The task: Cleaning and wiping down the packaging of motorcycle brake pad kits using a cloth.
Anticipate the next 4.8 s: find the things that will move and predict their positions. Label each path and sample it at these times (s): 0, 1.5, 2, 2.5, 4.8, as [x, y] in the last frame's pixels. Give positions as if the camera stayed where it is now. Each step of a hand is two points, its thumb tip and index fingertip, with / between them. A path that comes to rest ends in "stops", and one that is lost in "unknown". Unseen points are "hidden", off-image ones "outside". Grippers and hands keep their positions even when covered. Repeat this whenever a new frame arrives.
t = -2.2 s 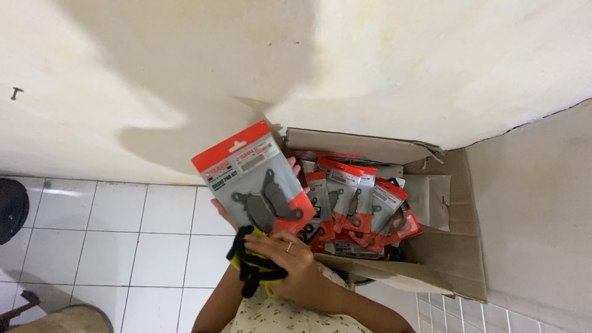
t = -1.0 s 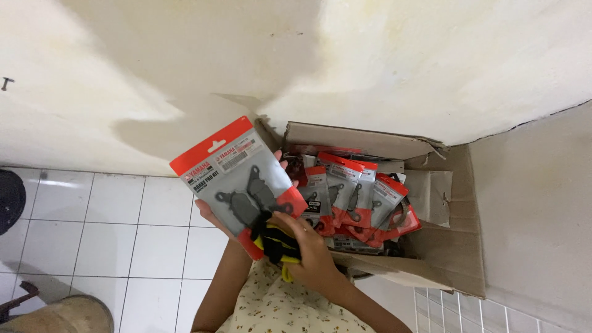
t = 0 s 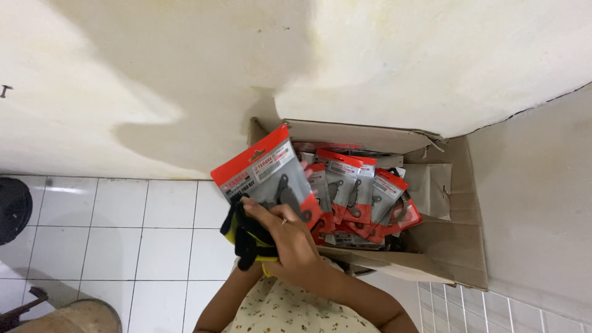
red and grey Yamaha brake pad pack: [268, 187] [306, 196] [380, 209] [464, 223] hidden
yellow and black cloth: [248, 236] [360, 179] [360, 179] [360, 179] hidden
right hand: [259, 250]/[247, 204] [332, 224]/[329, 212] unknown

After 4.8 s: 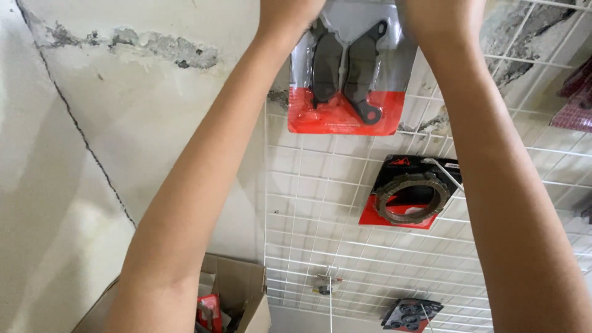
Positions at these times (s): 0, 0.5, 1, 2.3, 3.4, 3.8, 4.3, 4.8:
red and grey Yamaha brake pad pack: hidden [306, 98] [336, 132] hidden hidden hidden hidden hidden
yellow and black cloth: hidden hidden hidden outside [114, 312] [109, 326] outside outside

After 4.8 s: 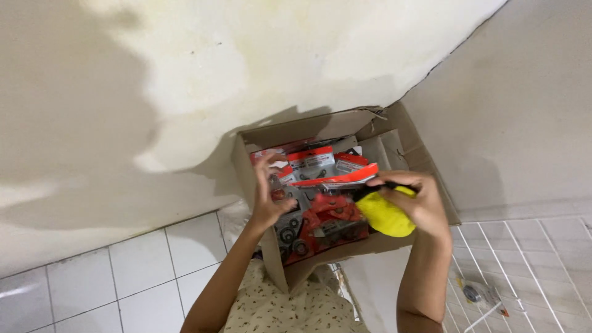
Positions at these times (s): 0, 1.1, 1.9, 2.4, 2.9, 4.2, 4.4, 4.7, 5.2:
yellow and black cloth: [387, 211] [326, 177] [320, 196] [302, 215] [294, 226] [297, 181] [288, 183] [300, 191] [247, 181]
red and grey Yamaha brake pad pack: [335, 192] [281, 183] [279, 188] [271, 174] [266, 171] [282, 188] [279, 183] [278, 196] [294, 200]
left hand: [291, 192]/[270, 155] [264, 188]/[271, 178] [269, 190]/[274, 190] [254, 186]/[260, 180] [247, 185]/[257, 183] [276, 193]/[279, 188] [262, 195]/[265, 183] [257, 189]/[264, 183] [255, 200]/[264, 180]
right hand: [376, 193]/[367, 183] [328, 190]/[325, 169] [319, 190]/[316, 169] [299, 215]/[299, 199] [285, 224]/[285, 211] [292, 174]/[296, 160] [286, 196]/[286, 175] [297, 187]/[292, 171] [262, 184]/[259, 172]

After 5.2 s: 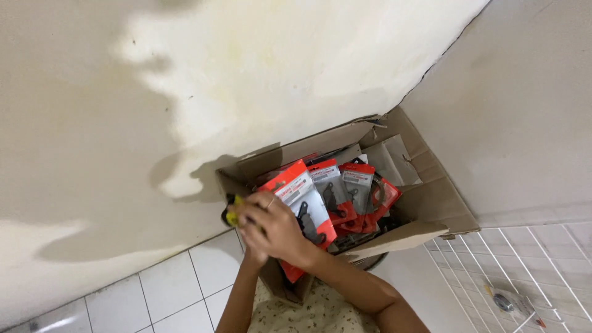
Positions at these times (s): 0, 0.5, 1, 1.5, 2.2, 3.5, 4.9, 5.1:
yellow and black cloth: [233, 211] [252, 201] [290, 176] [325, 218] [357, 184] [324, 214] [267, 202] [278, 177]
red and grey Yamaha brake pad pack: [296, 215] [298, 217] [292, 230] [284, 219] [274, 181] [272, 190] [279, 193] [274, 205]
left hand: [252, 222]/[262, 200] [274, 234]/[277, 216] [281, 228]/[277, 219] [260, 216]/[265, 213] [267, 214]/[260, 192] [274, 221]/[268, 202] [247, 227]/[259, 210] [267, 231]/[260, 202]
right hand: [249, 211]/[244, 200] [263, 212]/[257, 198] [282, 183]/[280, 176] [320, 206]/[322, 186] [365, 187]/[386, 170] [319, 222]/[324, 205] [263, 210]/[266, 191] [276, 192]/[283, 171]

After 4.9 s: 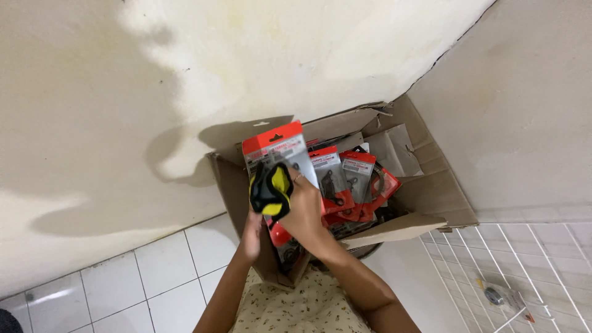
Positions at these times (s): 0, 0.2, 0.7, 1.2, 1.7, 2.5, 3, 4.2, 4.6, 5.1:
yellow and black cloth: [271, 190] [284, 165] [287, 204] [296, 200] [290, 172] [302, 175] [305, 185] [300, 213] [270, 230] [288, 195]
red and grey Yamaha brake pad pack: [282, 180] [277, 192] [280, 207] [282, 209] [284, 216] [276, 207] [270, 202] [253, 194] [262, 189] [275, 205]
left hand: [248, 213]/[262, 196] [269, 218]/[263, 189] [271, 213]/[271, 203] [254, 207]/[262, 205] [261, 212]/[270, 215] [247, 213]/[258, 215] [236, 210]/[247, 204] [216, 207]/[232, 199] [228, 203]/[240, 211] [243, 201]/[255, 211]
right hand: [267, 198]/[271, 179] [281, 180]/[289, 159] [284, 218]/[288, 194] [293, 215]/[292, 194] [279, 193]/[289, 174] [290, 186]/[297, 166] [300, 201]/[305, 188] [292, 234]/[301, 213] [277, 246]/[279, 224] [293, 206]/[292, 181]

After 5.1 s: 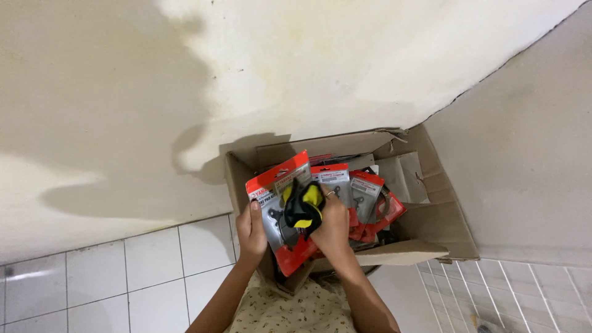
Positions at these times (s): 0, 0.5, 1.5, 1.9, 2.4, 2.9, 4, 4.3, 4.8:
yellow and black cloth: [302, 204] [320, 248] [320, 189] [316, 188] [278, 222] [285, 219] [313, 206] [313, 234] [298, 199]
red and grey Yamaha brake pad pack: [285, 213] [283, 217] [296, 212] [299, 226] [310, 224] [304, 216] [272, 207] [267, 204] [284, 220]
left hand: [256, 204]/[265, 216] [252, 204]/[266, 210] [278, 219]/[280, 207] [276, 218]/[279, 215] [276, 221]/[277, 209] [272, 215]/[270, 204] [251, 211]/[254, 201] [242, 208]/[245, 195] [260, 216]/[265, 217]
right hand: [305, 217]/[308, 192] [314, 255]/[313, 232] [311, 216]/[317, 197] [307, 205]/[315, 172] [285, 223]/[288, 194] [289, 221]/[288, 187] [315, 216]/[329, 201] [307, 242]/[323, 228] [298, 208]/[309, 194]

